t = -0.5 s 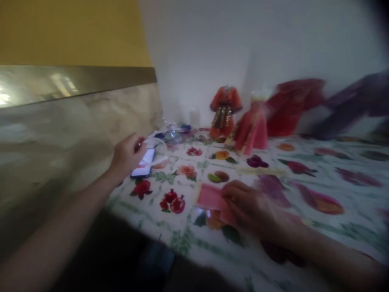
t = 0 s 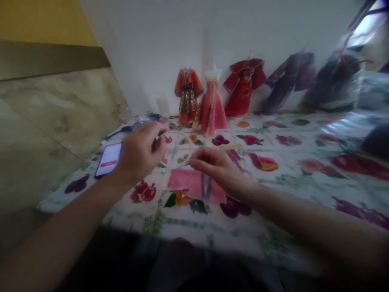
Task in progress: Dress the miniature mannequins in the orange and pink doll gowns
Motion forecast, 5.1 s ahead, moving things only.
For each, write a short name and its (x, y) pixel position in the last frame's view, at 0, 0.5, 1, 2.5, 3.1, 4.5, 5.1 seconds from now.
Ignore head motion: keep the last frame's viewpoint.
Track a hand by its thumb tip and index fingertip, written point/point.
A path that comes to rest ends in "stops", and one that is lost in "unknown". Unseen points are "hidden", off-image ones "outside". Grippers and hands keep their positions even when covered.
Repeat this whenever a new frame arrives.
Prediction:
thin white tape roll: (174, 149) (148, 154) (143, 167) (145, 171) stops
left hand: (160, 140)/(168, 133) (151, 145)/(155, 145) (149, 156)/(148, 155) (183, 182)/(180, 184) (183, 183)/(184, 187) stops
right hand: (189, 161)/(194, 166) (192, 166)/(198, 171) (188, 170)/(193, 175) (196, 172)/(195, 179) (195, 176)/(194, 181) (195, 182)/(191, 187) (195, 183)/(191, 188)

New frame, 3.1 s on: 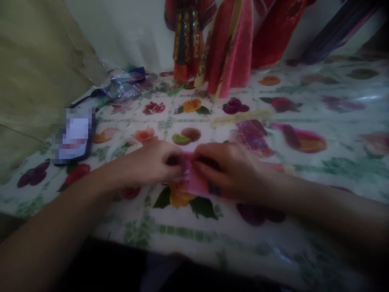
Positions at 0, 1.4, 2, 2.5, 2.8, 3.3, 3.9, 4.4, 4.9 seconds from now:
right hand: (199, 164)/(197, 170) (198, 172)/(193, 178) (198, 175)/(191, 179) (200, 173)/(187, 176) (199, 173)/(189, 176) (200, 178)/(198, 186) (197, 179)/(195, 187) (196, 178)/(193, 183) (196, 171)/(195, 175)

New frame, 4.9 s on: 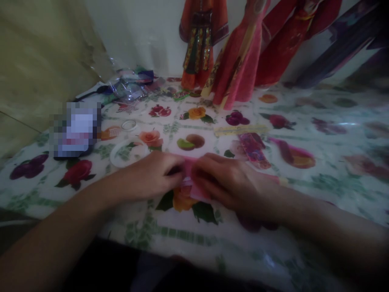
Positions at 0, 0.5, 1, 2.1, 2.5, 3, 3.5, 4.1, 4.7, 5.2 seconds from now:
pink doll garment with cream trim: (196, 182) (217, 188) (228, 198) (239, 204) (227, 197) (228, 192) (228, 198) (228, 188) (234, 188) (231, 182)
left hand: (183, 176)/(187, 182) (190, 178)/(184, 186) (191, 180)/(184, 189) (203, 167)/(189, 175) (202, 158)/(190, 168) (213, 149)/(199, 163) (213, 100)/(195, 125) (216, 125)/(206, 136) (218, 130)/(209, 141) (215, 132)/(208, 135)
right hand: (201, 176)/(199, 180) (198, 164)/(188, 146) (196, 180)/(197, 180) (209, 186)/(198, 164) (201, 174)/(196, 157) (203, 166)/(203, 161) (209, 156)/(218, 156) (215, 142)/(222, 143) (213, 141)/(220, 135) (218, 141)/(225, 142)

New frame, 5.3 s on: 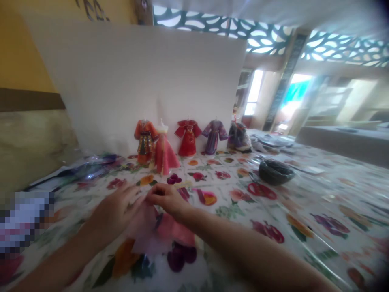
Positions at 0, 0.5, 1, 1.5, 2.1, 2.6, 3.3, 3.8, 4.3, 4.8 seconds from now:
pink doll garment with cream trim: (159, 228) (152, 228) (154, 230) (155, 227) (159, 229) (150, 234) (134, 240) (138, 236) (141, 233) (138, 236)
left hand: (143, 196)/(142, 197) (132, 200)/(130, 209) (145, 206)/(140, 204) (138, 207)/(137, 210) (153, 201)/(152, 200) (142, 199)/(145, 201) (142, 208)/(144, 208) (148, 210)/(151, 197) (142, 205)/(148, 194) (139, 209)/(142, 193)
right hand: (148, 199)/(150, 200) (146, 197)/(150, 199) (144, 195)/(149, 197) (148, 194)/(151, 197) (148, 194)/(151, 196) (147, 193)/(149, 195) (148, 197)/(145, 191) (150, 193)/(143, 195) unknown

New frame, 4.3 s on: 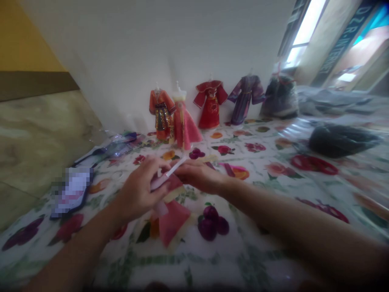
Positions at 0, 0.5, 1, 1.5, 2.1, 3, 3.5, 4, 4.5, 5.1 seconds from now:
pink doll garment with cream trim: (170, 208) (167, 210) (165, 197) (175, 184) (177, 192) (178, 196) stops
left hand: (167, 182)/(172, 170) (165, 185)/(166, 169) (171, 165)/(172, 159) (169, 158)/(174, 155) (174, 175)/(178, 173) (173, 180)/(180, 180) (169, 176)/(175, 176) (171, 176)/(174, 178) (178, 179)/(173, 180) (180, 180)/(175, 181)

